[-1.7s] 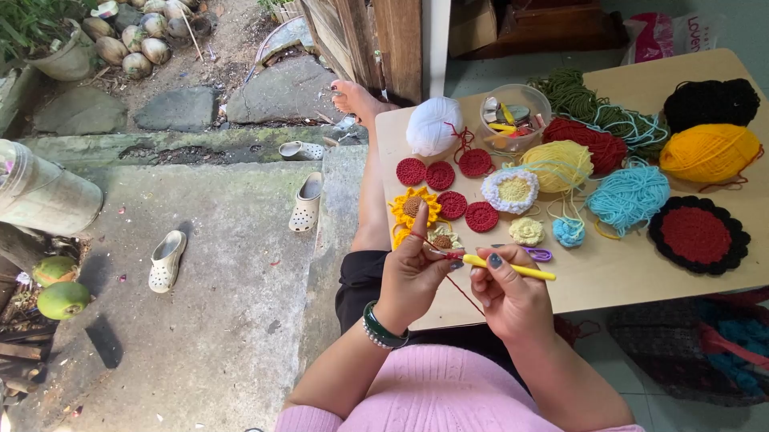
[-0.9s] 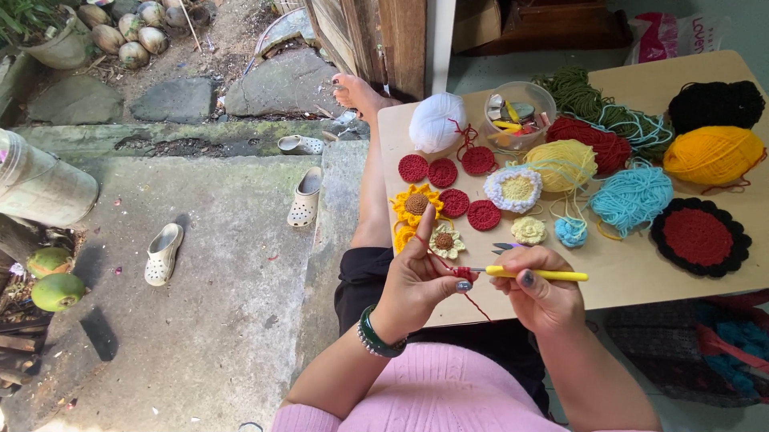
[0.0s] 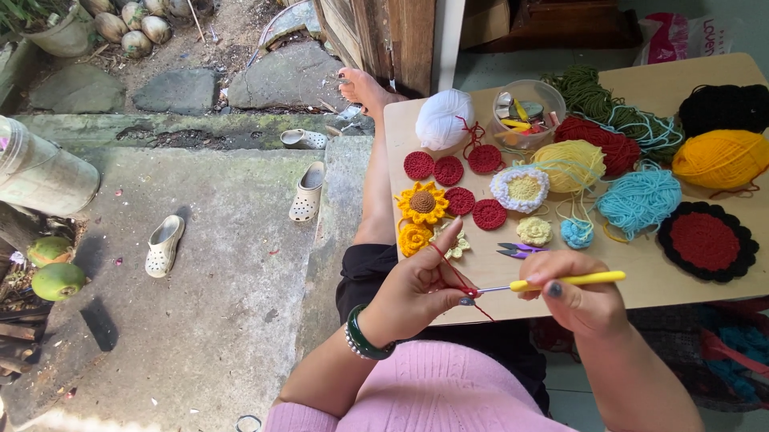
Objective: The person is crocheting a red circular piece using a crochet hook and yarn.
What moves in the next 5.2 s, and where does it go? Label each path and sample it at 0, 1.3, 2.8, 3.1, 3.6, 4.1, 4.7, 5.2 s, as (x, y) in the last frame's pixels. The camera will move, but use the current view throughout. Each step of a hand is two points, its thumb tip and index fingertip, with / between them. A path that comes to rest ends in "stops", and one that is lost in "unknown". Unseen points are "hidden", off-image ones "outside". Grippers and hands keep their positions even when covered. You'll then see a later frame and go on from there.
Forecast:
yellow-handled crochet hook: (548, 283) (538, 275) (505, 282) (512, 280) (512, 287) (528, 295) (551, 308) (562, 312)
small red crochet piece in progress: (469, 293) (470, 297) (467, 276) (476, 275) (474, 270) (476, 294) (469, 308) (467, 312)
left hand: (471, 304)/(458, 222) (476, 319)/(464, 222) (472, 284)/(416, 206) (477, 283)/(419, 209) (473, 275)/(417, 217) (478, 308)/(446, 219) (465, 325)/(458, 227) (462, 322)/(471, 240)
right hand: (548, 285)/(533, 283) (542, 282)/(525, 279) (506, 277)/(493, 274) (523, 277)/(508, 274) (511, 290)/(504, 277) (534, 300)/(520, 293) (554, 323)/(536, 312) (563, 325)/(544, 320)

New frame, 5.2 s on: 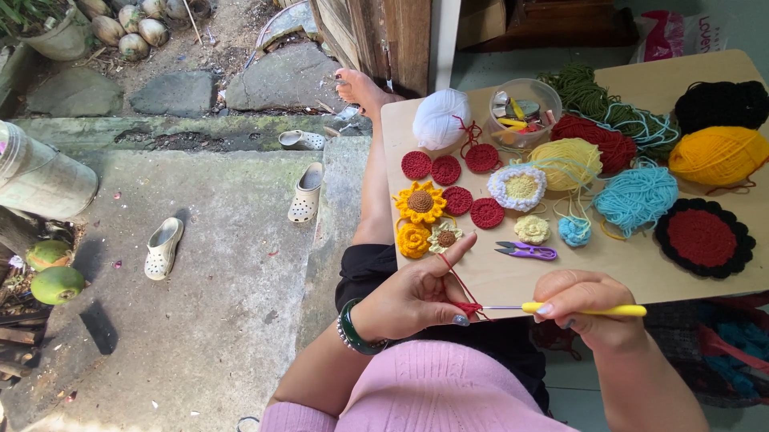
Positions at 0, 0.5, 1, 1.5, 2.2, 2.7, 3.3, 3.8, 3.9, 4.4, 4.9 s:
yellow-handled crochet hook: (562, 308) (505, 283) (514, 282) (509, 286) (500, 272) (503, 267) (532, 260) (509, 292) (497, 291) (535, 305) (524, 264)
small red crochet piece in progress: (467, 310) (470, 285) (476, 285) (474, 278) (472, 268) (481, 261) (479, 279) (472, 259) (474, 262) (479, 275) (466, 272)
left hand: (462, 319)/(470, 238) (473, 298)/(437, 206) (479, 296)/(430, 205) (476, 283)/(443, 206) (471, 274)/(440, 202) (475, 271)/(443, 212) (467, 281)/(458, 211) (463, 273)/(451, 213) (467, 281)/(457, 218) (462, 275)/(472, 227) (463, 271)/(466, 223)
right hand: (563, 321)/(544, 316) (504, 284)/(489, 276) (515, 275)/(498, 273) (511, 282)/(497, 280) (508, 275)/(496, 263) (510, 270)/(505, 259) (532, 264)/(516, 263) (485, 287)/(482, 271) (483, 290)/(479, 281) (528, 305)/(511, 300) (525, 262)/(513, 262)

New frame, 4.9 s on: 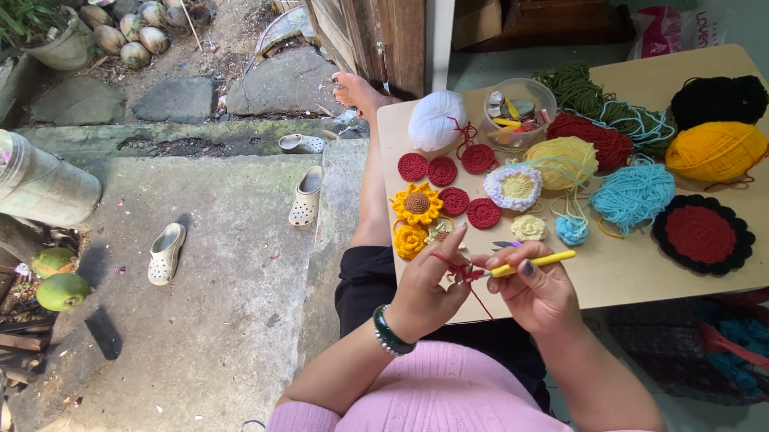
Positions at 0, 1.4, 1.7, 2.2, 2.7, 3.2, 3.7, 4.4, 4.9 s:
yellow-handled crochet hook: (521, 265) (499, 252) (496, 250) (495, 249) (487, 249) (501, 242) (513, 246) (518, 255) (524, 259)
small red crochet piece in progress: (464, 274) (457, 253) (463, 257) (461, 255) (461, 252) (467, 241) (469, 247) (475, 256) (477, 263)
left hand: (462, 273)/(463, 225) (456, 263)/(439, 209) (462, 267)/(439, 206) (461, 268)/(436, 204) (461, 255)/(430, 199) (457, 256)/(430, 213) (459, 278)/(451, 213) (472, 265)/(464, 211) (477, 278)/(463, 211)
right hand: (522, 263)/(511, 263) (526, 240)/(488, 236) (510, 244)/(489, 238) (506, 241)/(487, 238) (500, 244)/(483, 238) (514, 238)/(497, 230) (523, 240)/(508, 232) (527, 248)/(510, 242) (537, 253)/(521, 248)

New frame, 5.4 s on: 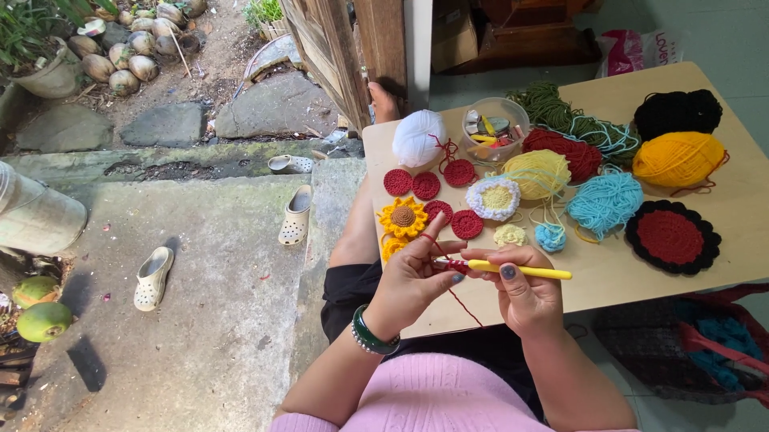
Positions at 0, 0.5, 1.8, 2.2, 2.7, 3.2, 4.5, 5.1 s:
yellow-handled crochet hook: (503, 268) (481, 261) (471, 274) (495, 284) (523, 295) (531, 292) (484, 285) (516, 300)
small red crochet piece in progress: (459, 266) (451, 262) (445, 252) (454, 281) (454, 297) (455, 302) (453, 275) (453, 297)
left hand: (465, 280)/(444, 214) (453, 273)/(423, 208) (442, 256)/(388, 217) (459, 287)/(413, 209) (458, 311)/(428, 216) (453, 307)/(442, 221) (454, 273)/(403, 216) (452, 306)/(431, 222)
right hand: (504, 265)/(491, 261) (494, 255)/(479, 248) (477, 277)/(473, 263) (502, 295)/(493, 283) (525, 306)/(512, 302) (537, 303)/(522, 298) (488, 288)/(480, 275) (515, 310)/(504, 303)

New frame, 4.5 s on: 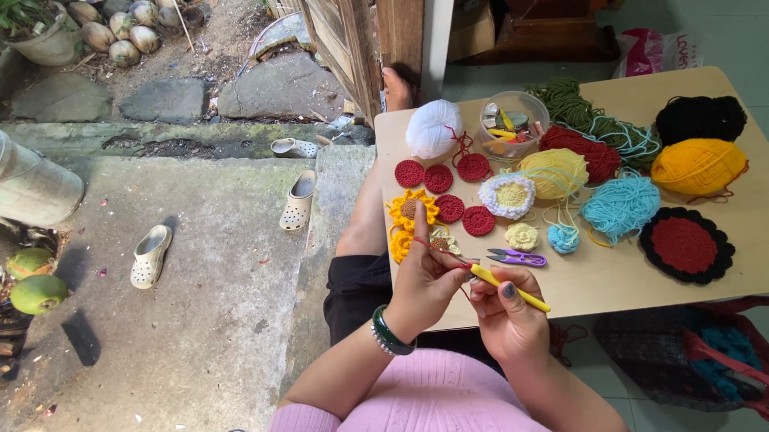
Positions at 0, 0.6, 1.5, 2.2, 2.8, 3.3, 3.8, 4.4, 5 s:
yellow-handled crochet hook: (500, 283) (536, 301) (529, 291) (510, 277) (502, 270) (511, 282) (505, 277) (530, 278) (512, 299)
small red crochet piece in progress: (469, 271) (470, 294) (466, 286) (477, 277) (472, 268) (470, 266) (473, 266) (469, 291) (473, 260)
left hand: (470, 270)/(419, 208) (469, 304)/(449, 216) (474, 290)/(445, 214) (461, 282)/(462, 235) (470, 276)/(449, 212) (463, 271)/(409, 207) (470, 274)/(434, 216) (463, 284)/(463, 224) (458, 263)/(441, 212)
right hand: (504, 286)/(496, 273) (535, 312)/(523, 304) (536, 295)/(526, 288) (520, 276)/(511, 267) (515, 272)/(505, 262) (515, 282)/(506, 272) (510, 281)/(503, 270) (536, 278)/(521, 278) (507, 309)/(504, 288)

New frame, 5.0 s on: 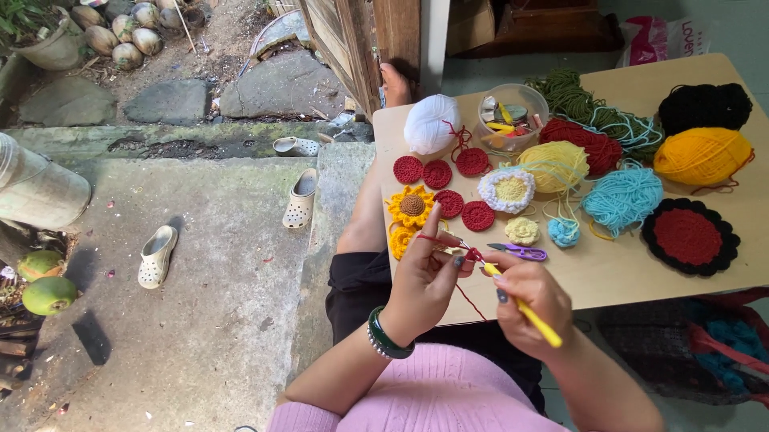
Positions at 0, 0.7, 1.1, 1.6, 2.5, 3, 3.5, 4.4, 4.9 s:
yellow-handled crochet hook: (511, 294) (506, 311) (505, 314) (558, 306) (538, 273) (535, 270) (511, 264) (504, 256) (501, 264)
small red crochet piece in progress: (472, 256) (478, 287) (477, 290) (480, 295) (476, 291) (484, 274) (476, 268) (469, 258) (462, 259)
left hand: (457, 259)/(439, 208) (473, 298)/(467, 214) (469, 302)/(471, 217) (470, 303)/(483, 229) (479, 305)/(488, 231) (483, 287)/(476, 219) (482, 286)/(478, 226) (472, 272)/(455, 209) (465, 270)/(448, 207)
right hand: (506, 304)/(503, 283) (494, 314)/(495, 314) (503, 326)/(497, 320) (553, 313)/(537, 310) (546, 269)/(529, 270) (543, 266)/(525, 265) (524, 265)/(511, 259) (513, 254)/(501, 246) (504, 262)/(495, 253)

